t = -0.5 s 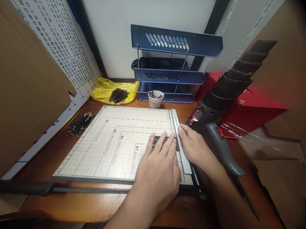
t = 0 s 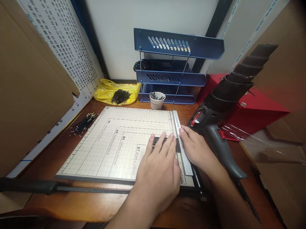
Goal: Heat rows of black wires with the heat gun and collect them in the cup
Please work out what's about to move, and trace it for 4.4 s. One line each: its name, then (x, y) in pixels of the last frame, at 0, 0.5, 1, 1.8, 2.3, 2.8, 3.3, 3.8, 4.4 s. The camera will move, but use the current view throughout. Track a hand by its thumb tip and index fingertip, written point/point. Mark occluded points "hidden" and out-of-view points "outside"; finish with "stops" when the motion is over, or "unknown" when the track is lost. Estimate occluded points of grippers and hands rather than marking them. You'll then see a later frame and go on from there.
black and grey heat gun: (212, 111) (212, 111) (212, 111) (212, 111) (212, 111) (212, 111) (212, 111) (217, 109) (249, 101)
bunch of black wires: (166, 143) (164, 143) (164, 143) (165, 144) (166, 143) (164, 143) (163, 142) (159, 142) (159, 142)
left hand: (178, 157)/(178, 139) (177, 159)/(178, 139) (158, 155)/(156, 135) (169, 153)/(167, 136) (169, 154)/(168, 136) (179, 160)/(179, 142) (179, 162)/(180, 143) (245, 109)/(214, 102) unknown
right hand: (181, 128)/(174, 133) (189, 127)/(185, 127) (220, 144)/(222, 131) (220, 144)/(221, 131) (218, 145)/(221, 130) (218, 145)/(221, 131) (219, 145)/(221, 131) (229, 141)/(214, 146) outside/(224, 58)

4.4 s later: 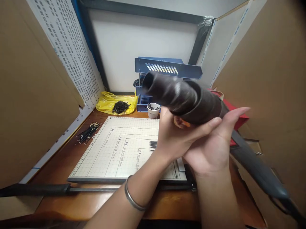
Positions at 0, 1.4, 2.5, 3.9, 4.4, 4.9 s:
black and grey heat gun: (212, 112) hidden hidden (249, 103) (251, 102) (254, 102)

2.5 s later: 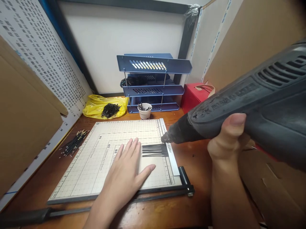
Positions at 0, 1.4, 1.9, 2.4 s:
left hand: (153, 165)/(141, 141) (153, 164)/(141, 142) (152, 163)/(142, 142) (141, 160)/(136, 148)

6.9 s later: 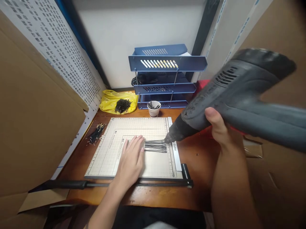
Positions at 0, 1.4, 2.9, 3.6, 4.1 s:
black and grey heat gun: hidden (253, 124) (264, 121) (255, 115) (244, 112)
bunch of black wires: (154, 146) (155, 147) (154, 140) (153, 138) (153, 138)
left hand: (143, 148)/(146, 139) (146, 156)/(143, 152) (144, 138)/(145, 138) (147, 136)/(147, 138) (143, 144)/(142, 145)

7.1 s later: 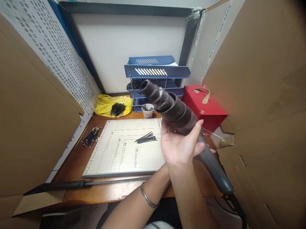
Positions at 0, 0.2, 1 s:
black and grey heat gun: hidden (186, 125) (186, 119)

